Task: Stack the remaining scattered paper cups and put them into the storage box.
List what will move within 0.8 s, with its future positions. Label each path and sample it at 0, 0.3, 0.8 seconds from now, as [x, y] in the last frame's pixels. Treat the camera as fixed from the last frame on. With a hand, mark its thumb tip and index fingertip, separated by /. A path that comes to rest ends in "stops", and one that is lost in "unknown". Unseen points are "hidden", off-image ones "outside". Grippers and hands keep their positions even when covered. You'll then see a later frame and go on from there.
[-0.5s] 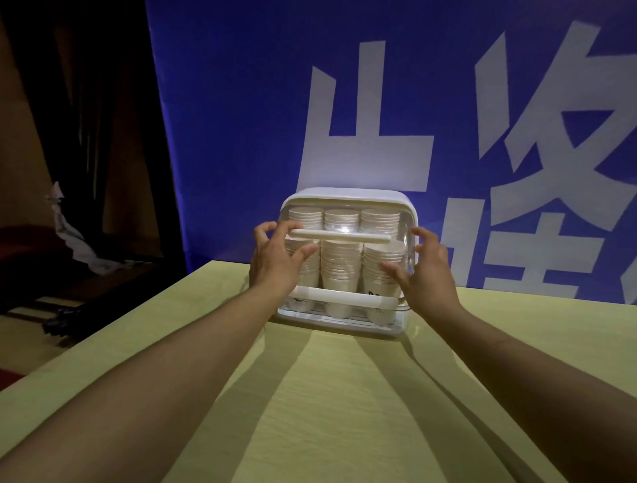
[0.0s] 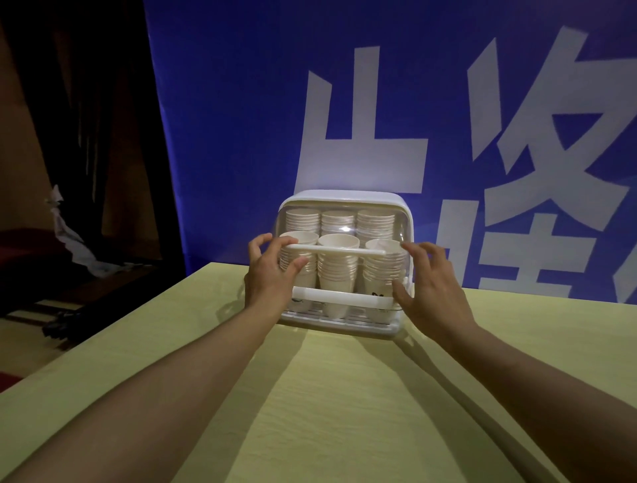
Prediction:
clear storage box lid with white handle: [338, 269] [337, 273] [337, 296]
left hand: [305, 256]/[295, 242] [306, 261]/[297, 249] [300, 278]/[298, 275]
right hand: [387, 281]/[402, 242] [375, 270]/[374, 252] [376, 300]/[372, 280]

